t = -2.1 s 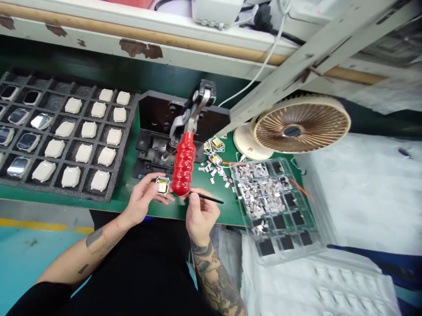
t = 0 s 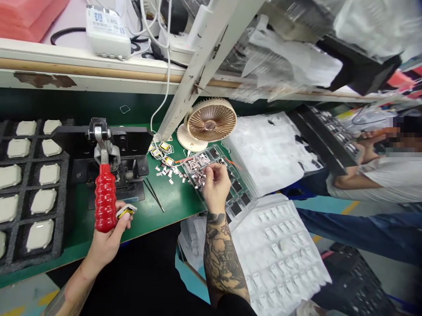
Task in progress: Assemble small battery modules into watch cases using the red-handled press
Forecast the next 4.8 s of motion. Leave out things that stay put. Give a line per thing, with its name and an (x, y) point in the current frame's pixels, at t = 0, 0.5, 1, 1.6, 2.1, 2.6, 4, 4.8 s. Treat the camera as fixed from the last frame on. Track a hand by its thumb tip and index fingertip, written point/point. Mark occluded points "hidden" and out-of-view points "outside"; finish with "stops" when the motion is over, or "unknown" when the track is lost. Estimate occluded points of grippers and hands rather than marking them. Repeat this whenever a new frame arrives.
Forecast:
red-handled press lever: (105, 199) (105, 199) (105, 199) hidden hidden hidden (138, 174) (114, 69)
cream smartwatch case: (127, 211) (127, 214) (126, 214) (120, 210) (125, 215) (130, 219) (118, 213) (110, 213)
left hand: (128, 213)/(128, 207) (135, 215)/(138, 212) (131, 212)/(132, 217) (127, 212)/(116, 197) unknown
right hand: (209, 167)/(207, 168) (138, 210)/(136, 210) (133, 219)/(126, 206) (197, 237)/(202, 228) (237, 230)/(236, 225) (269, 237)/(266, 228) (113, 196)/(126, 169) (121, 189)/(111, 183)

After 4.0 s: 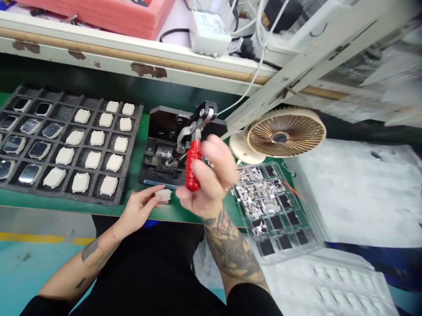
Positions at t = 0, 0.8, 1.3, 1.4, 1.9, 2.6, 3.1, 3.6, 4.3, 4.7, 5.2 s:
red-handled press lever: (193, 167) (223, 65) (223, 65) (223, 65) (223, 59) (156, 168) (182, 177) stops
cream smartwatch case: (164, 195) (160, 192) (164, 182) (165, 180) (168, 171) hidden hidden hidden hidden hidden hidden
cream smartwatch case: hidden hidden (189, 184) (178, 190) (167, 199) (172, 200) (175, 201) (173, 192) (170, 192) (168, 192) (166, 192)
left hand: (162, 197)/(165, 186) (156, 199)/(161, 184) (164, 185)/(170, 173) (170, 193)/(173, 180) (165, 201)/(168, 191) (157, 200)/(151, 196) (176, 205)/(178, 201) (175, 195)/(174, 190) (173, 189)/(178, 181) (171, 191)/(175, 181) (175, 199)/(171, 185)
right hand: (179, 176)/(193, 157) (169, 176)/(161, 168) (189, 193)/(190, 178) (181, 197)/(180, 183) (310, 14)/outside (148, 183)/(151, 175) (257, 190)/(248, 187) (234, 193)/(229, 193) (185, 195)/(181, 198) (180, 192)/(180, 196) (196, 189)/(195, 193)

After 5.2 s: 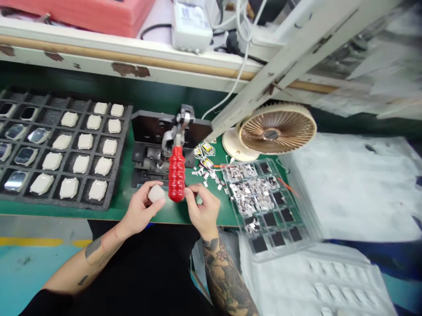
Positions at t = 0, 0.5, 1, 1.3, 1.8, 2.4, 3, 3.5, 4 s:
black tweezers: (186, 189) (186, 189) (186, 189) (186, 189) (195, 196) (209, 207) (196, 198) (202, 204) (224, 143)
cream smartwatch case: (156, 194) (146, 209) (99, 136) (81, 106) stops
cream smartwatch case: (39, 135) (39, 135) (39, 135) (37, 133) (33, 129) (163, 196) (162, 197) (159, 192) (163, 195)
left hand: (165, 200)/(162, 187) (144, 216)/(151, 195) (86, 104)/(81, 103) (61, 121)/(54, 119) (42, 136)/(35, 129) (166, 197)/(166, 187) (165, 200)/(166, 189) (159, 192)/(161, 183) (163, 195)/(161, 186)

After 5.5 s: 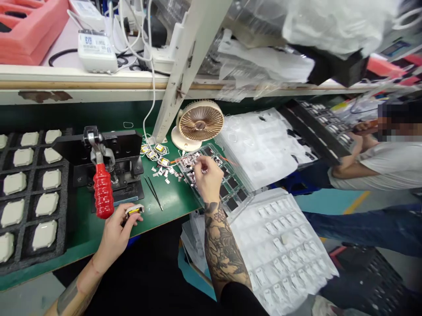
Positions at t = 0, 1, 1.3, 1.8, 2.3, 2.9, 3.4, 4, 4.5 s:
red-handled press lever: (103, 192) (103, 192) (103, 192) (103, 192) (103, 192) (103, 192) (103, 192) (94, 54) (105, 70)
cream smartwatch case: (134, 211) (129, 217) (125, 214) (133, 210) (144, 210) (135, 216) (125, 217) (115, 217) (110, 205)
left hand: (137, 212)/(138, 206) (136, 209)/(138, 211) (136, 215)/(133, 211) (147, 214)/(139, 199) (158, 223)/(149, 203) (136, 222)/(135, 207) (122, 223)/(124, 211) (122, 221)/(115, 213) (108, 214)/(107, 196)
right hand: (199, 164)/(194, 160) (136, 217)/(127, 207) (169, 223)/(171, 207) (265, 278)/(263, 268) (277, 269)/(270, 257) (139, 223)/(134, 214) (126, 214)/(126, 216) (117, 206)/(104, 150) (120, 189)/(109, 182)

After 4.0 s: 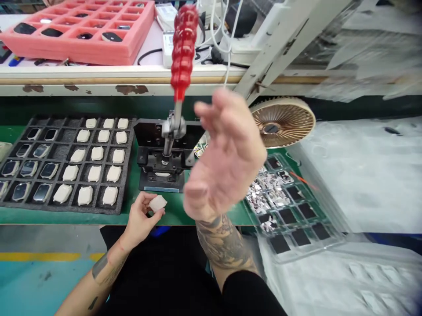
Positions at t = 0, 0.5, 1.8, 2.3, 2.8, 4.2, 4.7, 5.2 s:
red-handled press lever: (184, 51) (180, 67) hidden (160, 172) stops
black tweezers: (194, 189) (194, 189) hidden hidden (225, 203) (226, 206) (196, 192) (196, 192)
cream smartwatch case: (162, 175) hidden (57, 136) (68, 136) stops
cream smartwatch case: (158, 204) (156, 192) (164, 160) hidden hidden hidden hidden hidden
cream smartwatch case: (49, 170) (49, 170) hidden hidden (142, 198) (172, 200) (175, 203) (176, 204)
left hand: (165, 209)/(159, 200) (154, 199)/(157, 183) (61, 140)/(60, 133) (61, 166)/(46, 175) (160, 205)/(157, 193) (174, 194)/(175, 189) (177, 203)/(178, 193) (180, 206)/(178, 193)
right hand: (197, 189)/(181, 139) (166, 180)/(157, 172) unknown

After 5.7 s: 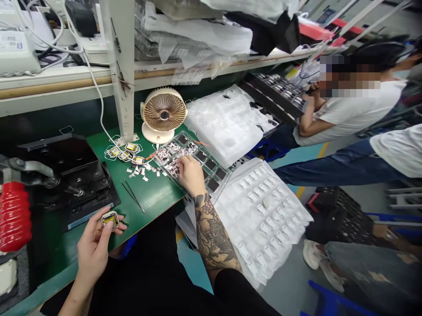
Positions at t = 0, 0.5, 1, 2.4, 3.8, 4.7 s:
cream smartwatch case: (110, 219) (111, 219) (117, 220) (113, 223) (110, 221) (87, 226)
left hand: (112, 221)/(111, 207) (112, 221)/(108, 207) (120, 221)/(121, 218) (116, 220)/(120, 223) (121, 228)/(111, 212) (85, 233)/(88, 216)
right hand: (182, 163)/(176, 164) (180, 162)/(176, 164) (155, 184)/(153, 182) (118, 233)/(105, 216) (272, 203)/(269, 197) (100, 224)/(93, 210)

